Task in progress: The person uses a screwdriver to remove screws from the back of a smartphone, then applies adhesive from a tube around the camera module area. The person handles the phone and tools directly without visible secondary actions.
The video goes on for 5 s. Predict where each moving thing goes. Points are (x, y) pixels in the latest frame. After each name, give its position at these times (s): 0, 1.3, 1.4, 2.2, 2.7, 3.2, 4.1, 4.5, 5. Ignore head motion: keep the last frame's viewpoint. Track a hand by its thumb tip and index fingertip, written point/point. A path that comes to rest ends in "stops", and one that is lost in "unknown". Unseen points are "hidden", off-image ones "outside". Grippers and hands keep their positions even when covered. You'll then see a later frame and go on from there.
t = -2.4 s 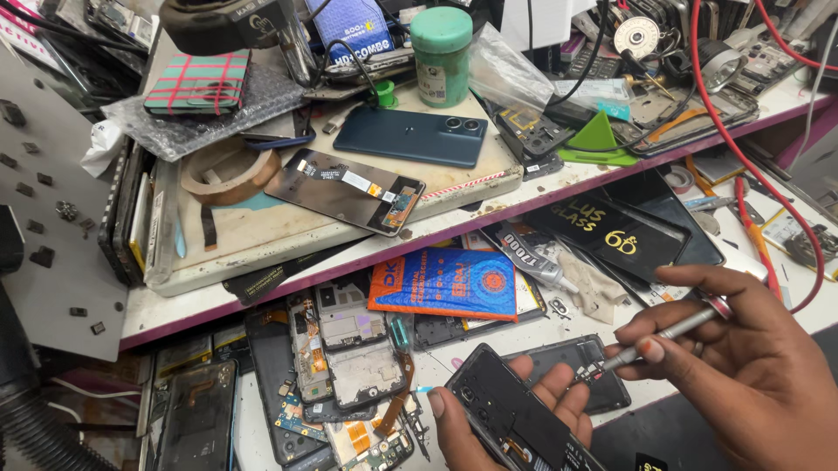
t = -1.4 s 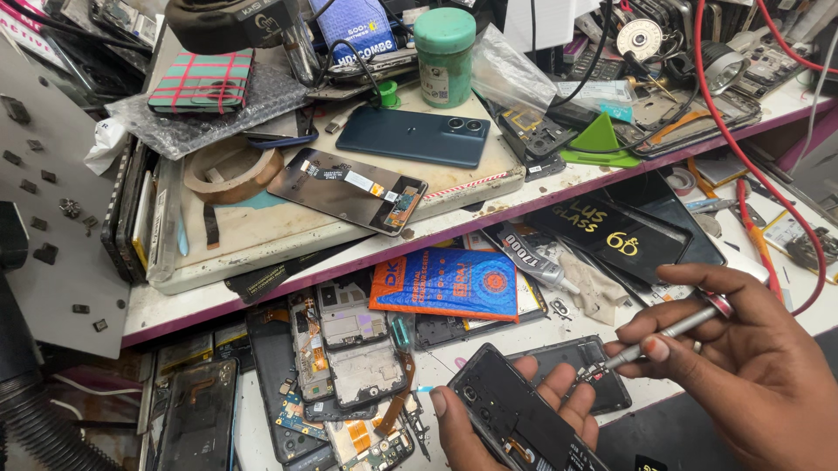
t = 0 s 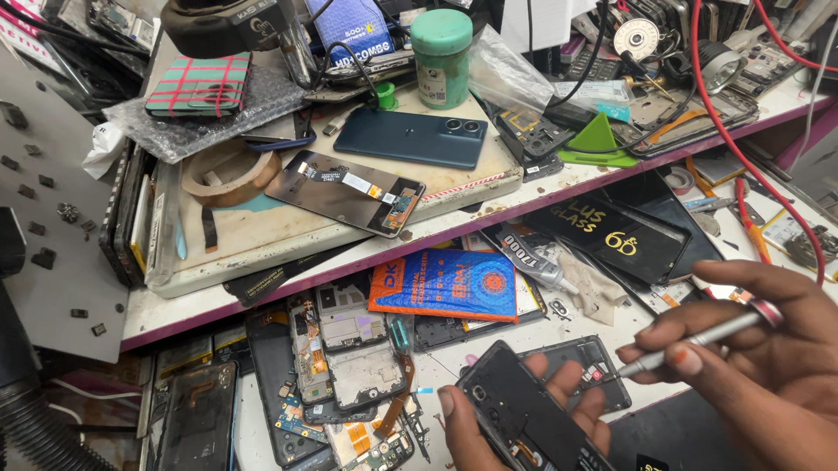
black smartphone with exposed battery: (534, 419) (604, 422) (604, 419) (595, 415) (433, 415) (400, 412) (456, 415) (452, 418) (449, 418)
silver precision screwdriver: (691, 343) (699, 366) (717, 359) (693, 346) (619, 360) (599, 368) (630, 439) (621, 442) (619, 446)
left hand: (435, 383)/(531, 369) (535, 379)/(616, 386) (545, 377)/(620, 381) (538, 375)/(604, 372) (313, 390)/(388, 321) (326, 400)/(368, 338) (388, 405)/(442, 355) (384, 408)/(442, 358) (382, 408)/(435, 359)
right hand: (689, 355)/(714, 286) (739, 381)/(740, 351) (733, 370)/(733, 335) (690, 360)/(704, 312) (610, 375)/(610, 341) (593, 372)/(588, 335) (630, 439)/(626, 374) (618, 445)/(617, 379) (615, 445)/(610, 381)

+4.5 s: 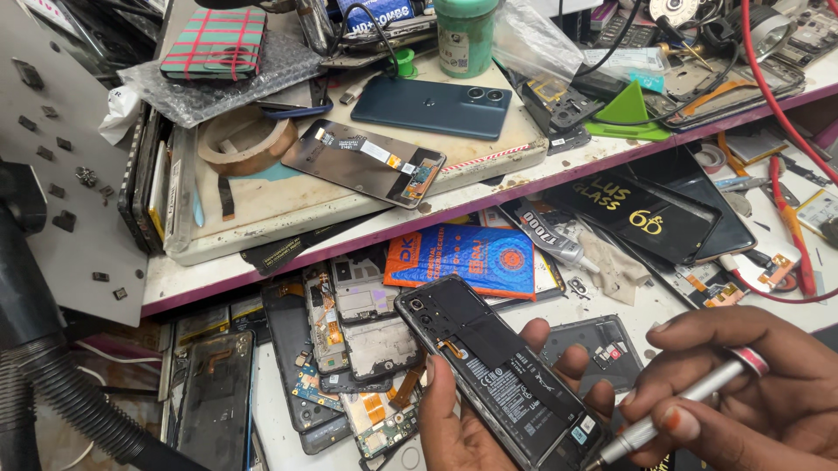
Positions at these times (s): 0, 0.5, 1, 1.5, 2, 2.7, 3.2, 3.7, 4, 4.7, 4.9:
black smartphone with exposed battery: (496, 377) (494, 376) (494, 376) (497, 376) (507, 364) (515, 363) (515, 362) (520, 364) (512, 363) (509, 368) (506, 369)
silver precision screwdriver: (681, 407) (683, 409) (696, 442) (716, 417) (736, 332) (740, 338) (749, 333) (744, 337) (744, 338) (737, 434) (732, 444)
left hand: (424, 363)/(484, 316) (423, 364)/(477, 316) (449, 353)/(516, 337) (435, 367)/(513, 324) (434, 361)/(506, 299) (450, 365)/(510, 303) (446, 357)/(518, 308) (457, 364)/(519, 307) (443, 357)/(516, 300) (448, 362)/(501, 314) (448, 363)/(499, 318)
right hand: (677, 409)/(676, 342) (678, 408)/(674, 341) (674, 442)/(677, 375) (728, 400)/(743, 326) (744, 318)/(751, 266) (744, 338)/(767, 279) (751, 329)/(777, 269) (750, 334)/(772, 276) (750, 340)/(779, 282) (698, 354)/(644, 409) (699, 359)/(667, 417)

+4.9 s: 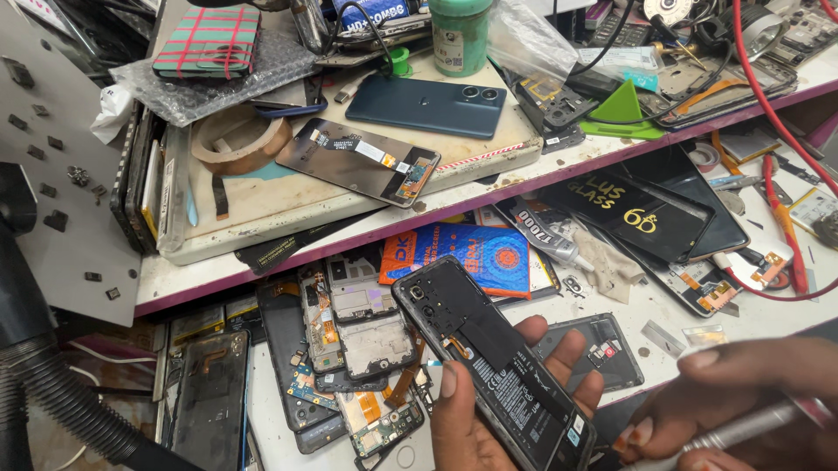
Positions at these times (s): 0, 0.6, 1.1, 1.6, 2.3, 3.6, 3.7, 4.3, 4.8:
black smartphone with exposed battery: (494, 366) (498, 364) (495, 369) (496, 372) (474, 379) (427, 387) (433, 380) (461, 369) (461, 371)
silver precision screwdriver: (717, 440) (724, 456) (722, 452) (714, 453) (684, 412) (657, 351) (669, 352) (698, 341) (696, 341)
left hand: (435, 361)/(487, 316) (450, 362)/(504, 321) (460, 367)/(524, 333) (459, 370)/(527, 335) (425, 367)/(470, 340) (357, 382)/(417, 318) (361, 379)/(424, 312) (374, 376)/(449, 301) (378, 376)/(459, 310)
right hand: (686, 356)/(655, 414) (699, 390)/(679, 401) (646, 440)/(625, 407) (672, 403)/(674, 441) (673, 394)/(683, 332) (659, 352)/(677, 310) (673, 352)/(693, 308) (708, 340)/(730, 294) (702, 340)/(724, 293)

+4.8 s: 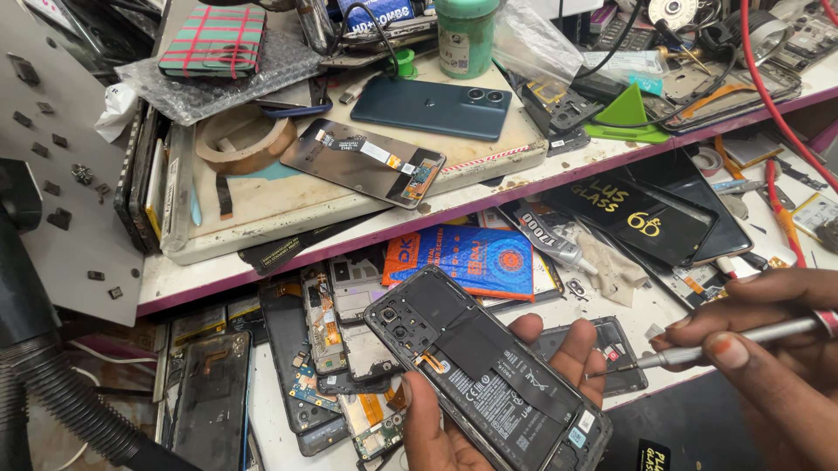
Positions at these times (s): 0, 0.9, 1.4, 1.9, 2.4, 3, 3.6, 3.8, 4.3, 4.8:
black smartphone with exposed battery: (484, 374) (485, 376) (490, 378) (482, 381) (484, 380) (484, 378) (504, 375) (512, 375) (497, 380) (441, 399)
silver precision screwdriver: (720, 345) (719, 363) (722, 369) (735, 384) (726, 433) (716, 436) (705, 440) (712, 432) (686, 423) (626, 339)
left hand: (400, 379)/(481, 312) (415, 377)/(478, 317) (416, 378)/(484, 316) (403, 379)/(474, 312) (409, 379)/(476, 314) (411, 377)/(470, 307) (453, 370)/(535, 336) (463, 371)/(537, 337) (451, 364)/(530, 337) (400, 380)/(432, 360)
right hand: (728, 344)/(749, 297) (714, 360)/(745, 313) (710, 367)/(740, 319) (742, 381)/(756, 337) (717, 397)/(695, 384) (702, 394)/(675, 376) (688, 446)/(692, 374) (704, 434)/(712, 377) (674, 436)/(684, 358) (610, 356)/(613, 313)

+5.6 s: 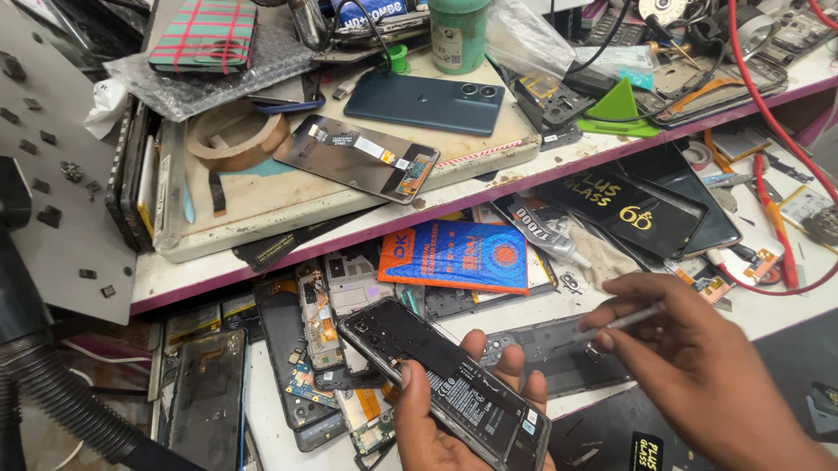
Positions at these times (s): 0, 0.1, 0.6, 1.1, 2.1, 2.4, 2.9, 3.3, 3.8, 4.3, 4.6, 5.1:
black smartphone with exposed battery: (444, 385) (437, 385) (455, 376) (451, 378) (497, 353) (505, 350) (508, 352) (514, 351) (517, 353) (514, 352) (509, 355) (505, 353)
silver precision screwdriver: (622, 322) (637, 322) (665, 367) (645, 382) (721, 350) (721, 331) (723, 332) (724, 331) (724, 334) (712, 348) stops
left hand: (397, 367)/(431, 342) (388, 366)/(423, 339) (394, 358)/(442, 318) (396, 361)/(441, 323) (433, 349)/(507, 297) (436, 347)/(531, 297) (439, 342)/(552, 305) (445, 345)/(547, 303) (445, 343)/(544, 303) (446, 349)/(525, 301) (443, 351)/(511, 296) (436, 343)/(529, 301)
right hand: (611, 338)/(611, 291) (624, 338)/(631, 285) (662, 373)/(683, 302) (639, 392)/(659, 317) (691, 343)/(737, 262) (700, 336)/(751, 258) (700, 335)/(752, 259) (701, 336)/(751, 261) (698, 346)/(741, 263) (696, 363)/(728, 275) (686, 365)/(711, 271) (701, 373)/(732, 294)

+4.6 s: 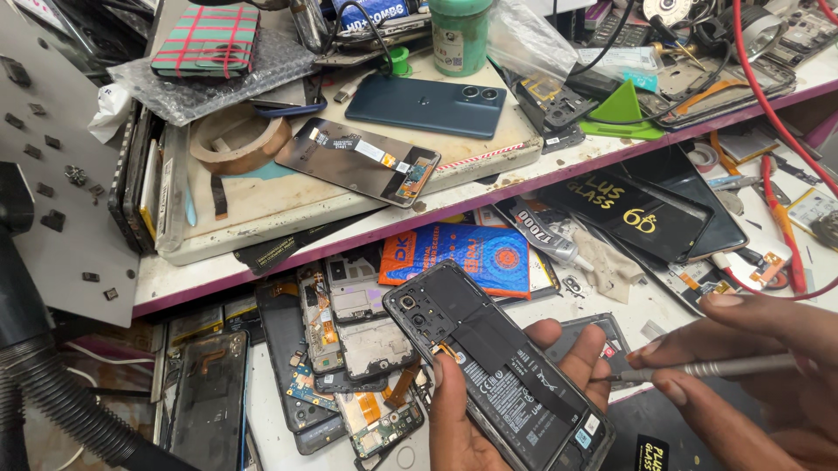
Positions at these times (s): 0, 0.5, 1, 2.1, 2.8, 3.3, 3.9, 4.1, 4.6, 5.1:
black smartphone with exposed battery: (496, 370) (492, 368) (492, 367) (528, 353) (442, 388) (444, 397) (439, 399) (457, 385) (485, 370) (477, 378)
silver precision screwdriver: (700, 369) (702, 364) (731, 414) (717, 389) (655, 326) (603, 344) (643, 337) (673, 332) (667, 347) (668, 346)
left hand: (429, 366)/(499, 310) (423, 358)/(517, 314) (423, 364)/(500, 314) (482, 351)/(546, 321) (420, 363)/(440, 354) (416, 368)/(443, 362) (408, 370)/(437, 365) (417, 361)/(456, 347) (437, 349)/(498, 326) (433, 351)/(494, 338)
right hand: (677, 383)/(702, 287) (693, 390)/(724, 311) (660, 362)/(662, 318) (710, 398)/(723, 349) (648, 342)/(652, 301) (602, 362)/(599, 321) (638, 353)/(641, 292) (672, 349)/(688, 284) (667, 366)/(671, 299) (670, 363)/(683, 291)

